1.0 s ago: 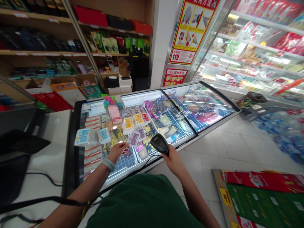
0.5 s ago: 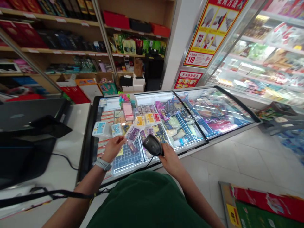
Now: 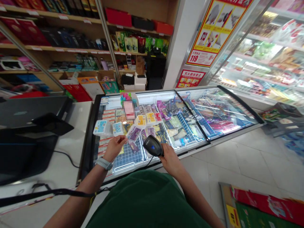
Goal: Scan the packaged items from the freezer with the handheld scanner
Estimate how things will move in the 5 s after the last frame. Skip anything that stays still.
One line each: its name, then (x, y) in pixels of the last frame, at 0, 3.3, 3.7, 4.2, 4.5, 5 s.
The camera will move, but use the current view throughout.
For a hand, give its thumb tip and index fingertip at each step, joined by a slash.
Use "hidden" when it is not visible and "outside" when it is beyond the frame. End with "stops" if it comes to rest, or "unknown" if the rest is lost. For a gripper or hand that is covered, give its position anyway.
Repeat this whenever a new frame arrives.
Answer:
black handheld barcode scanner: (153, 146) (172, 148) (157, 150) stops
clear box with purple label: (134, 134) (121, 129) (121, 129) (121, 129) (121, 129) hidden
clear box with purple label: (144, 134) (144, 135) (138, 134) (136, 134) (135, 134) (118, 130)
left hand: (130, 139)/(128, 139) (136, 139)/(134, 138) (132, 139)/(129, 138) (131, 138)/(127, 138) (130, 138)/(126, 138) (115, 135)/(115, 135)
right hand: (162, 155)/(158, 150) (176, 160)/(176, 154) (162, 161)/(162, 153) (162, 159)/(161, 153) stops

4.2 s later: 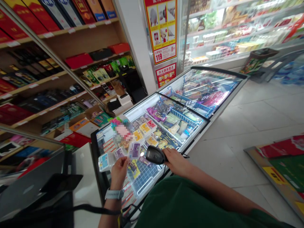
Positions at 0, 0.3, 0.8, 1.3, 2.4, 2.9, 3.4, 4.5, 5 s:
black handheld barcode scanner: (155, 155) (155, 155) (155, 156) (156, 155) (175, 148) (172, 148) (169, 150) (150, 161) (148, 161)
clear box with purple label: (135, 151) (135, 151) (121, 155) (119, 154) (119, 154) (119, 154) (119, 154) (119, 154) hidden
clear box with yellow label: (152, 141) (152, 141) (152, 141) (152, 141) (152, 141) (153, 145) (148, 150) (128, 156) (116, 156)
left hand: (130, 158)/(129, 159) (129, 158)/(128, 160) (119, 162)/(120, 162) (119, 162)/(122, 163) (153, 143)/(151, 142) (157, 150)/(148, 147) (147, 157)/(142, 152) (131, 162)/(121, 161) (122, 159)/(114, 164)
right hand: (164, 162)/(162, 157) (163, 161)/(161, 156) (163, 162)/(161, 156) (164, 161)/(161, 156) (180, 157)/(179, 152) (178, 158)/(177, 152) (175, 159)/(174, 155) (159, 167)/(156, 164) (158, 167)/(156, 164)

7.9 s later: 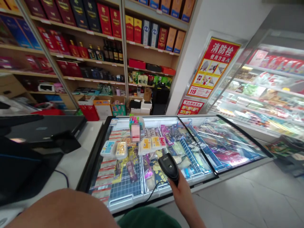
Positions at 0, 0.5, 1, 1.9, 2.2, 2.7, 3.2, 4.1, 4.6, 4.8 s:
black handheld barcode scanner: (169, 167) (172, 165) (176, 168) (163, 172) (152, 172) (151, 172) (153, 172) (168, 169) (174, 169) (172, 168)
clear box with yellow label: (146, 144) (146, 144) (146, 144) (138, 154) (136, 157) (132, 154) (120, 150) stops
right hand: (170, 178)/(170, 169) (175, 177)/(174, 167) (178, 180)/(178, 172) (167, 184)/(166, 178) (159, 183)/(156, 175) (158, 183)/(156, 176) (159, 183)/(158, 176) (172, 181)/(172, 176) (178, 180)/(178, 173) (175, 179)/(175, 174)

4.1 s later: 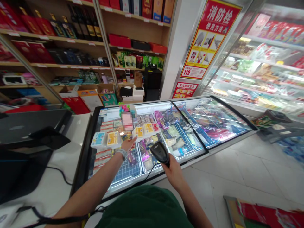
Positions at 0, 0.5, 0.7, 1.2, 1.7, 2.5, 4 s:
black handheld barcode scanner: (160, 153) (166, 152) (164, 152) (146, 151) (141, 152) (140, 153) (165, 151)
clear box with yellow label: (139, 132) (137, 133) (135, 135) (126, 141) (124, 142) (112, 139) (112, 139)
left hand: (136, 139)/(135, 141) (136, 138)/(135, 140) (132, 140)/(132, 141) (122, 148)/(121, 150) (120, 150)/(118, 152) (110, 146)/(111, 149) (137, 138)/(136, 140)
right hand: (164, 163)/(163, 158) (169, 161)/(169, 155) (167, 161)/(167, 157) (154, 159)/(150, 154) (151, 160)/(145, 152) (150, 160)/(145, 154) (168, 159)/(168, 155)

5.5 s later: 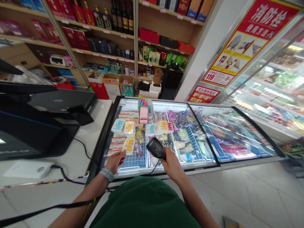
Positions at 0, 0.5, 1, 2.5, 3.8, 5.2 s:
black handheld barcode scanner: (156, 148) (157, 148) (159, 149) (171, 152) (160, 151) (177, 155)
clear box with yellow label: (129, 145) (123, 144) hidden (125, 142) hidden hidden
clear box with blue label: (152, 129) (152, 129) (152, 129) (150, 136) (127, 145) (127, 143)
right hand: (162, 158)/(160, 151) (163, 159)/(161, 151) (164, 159)/(162, 153) (175, 164)/(175, 159) (165, 161)/(164, 156) (179, 166)/(179, 162)

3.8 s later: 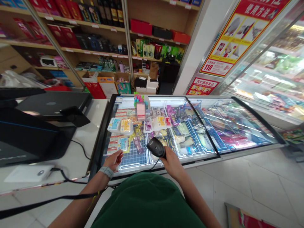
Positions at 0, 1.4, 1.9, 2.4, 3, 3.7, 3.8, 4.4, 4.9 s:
black handheld barcode scanner: (156, 148) (174, 150) (173, 150) (172, 149) (164, 148) (161, 151) (161, 151) (163, 149) (163, 149)
clear box with purple label: (148, 127) (148, 127) (148, 126) (146, 129) (142, 134) (143, 134) (143, 135) (123, 146) (121, 143)
left hand: (120, 149)/(122, 150) (151, 128)/(143, 125) (150, 129)/(144, 125) unknown
right hand: (162, 157)/(160, 152) (177, 161)/(177, 157) (176, 161)/(176, 156) (175, 159)/(175, 154) (167, 160)/(168, 155) (166, 162)/(165, 158) (165, 162)/(165, 158) (166, 159)/(167, 155) (167, 160)/(166, 154)

